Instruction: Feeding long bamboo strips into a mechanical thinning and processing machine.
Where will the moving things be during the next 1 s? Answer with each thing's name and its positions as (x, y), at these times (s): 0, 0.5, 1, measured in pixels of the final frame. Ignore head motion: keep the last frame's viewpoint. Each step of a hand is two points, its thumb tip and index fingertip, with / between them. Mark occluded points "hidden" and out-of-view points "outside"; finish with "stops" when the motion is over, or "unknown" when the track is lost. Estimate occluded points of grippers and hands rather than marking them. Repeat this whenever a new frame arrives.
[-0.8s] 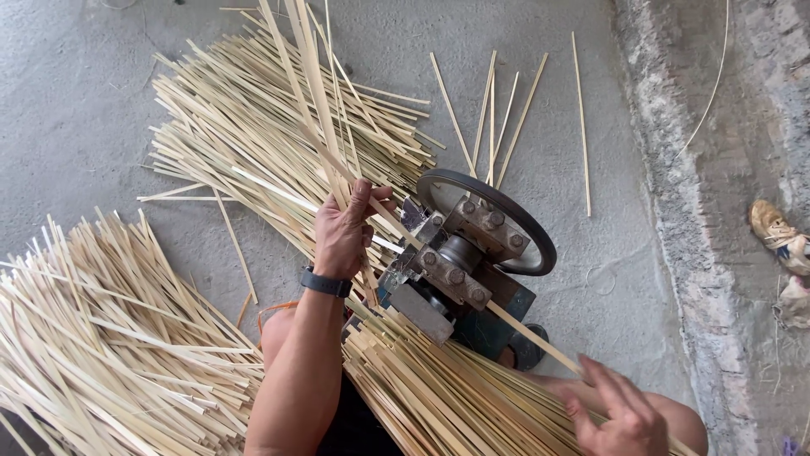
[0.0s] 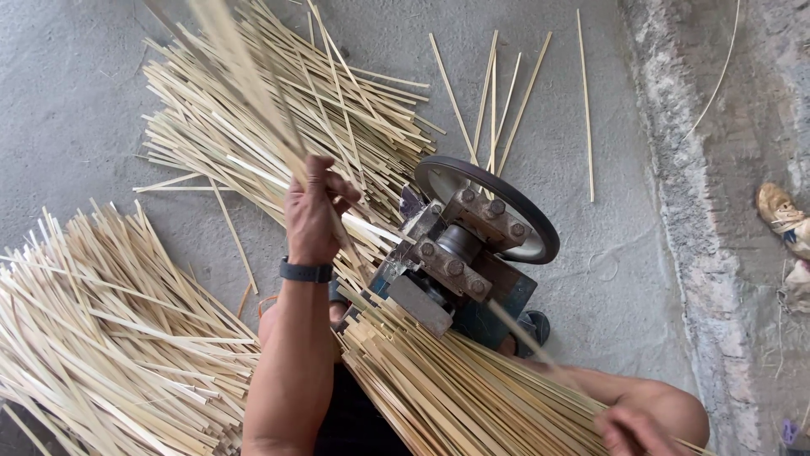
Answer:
bunch of thin bamboo strips: (281, 127) (313, 129) (323, 128)
long bamboo strip: (563, 376) (531, 325) (342, 167)
left hand: (312, 163)/(335, 167) (360, 176)/(362, 173) (354, 172)/(366, 177)
right hand: (602, 419)/(604, 419) (535, 374)/(538, 354) (557, 416)/(562, 412)

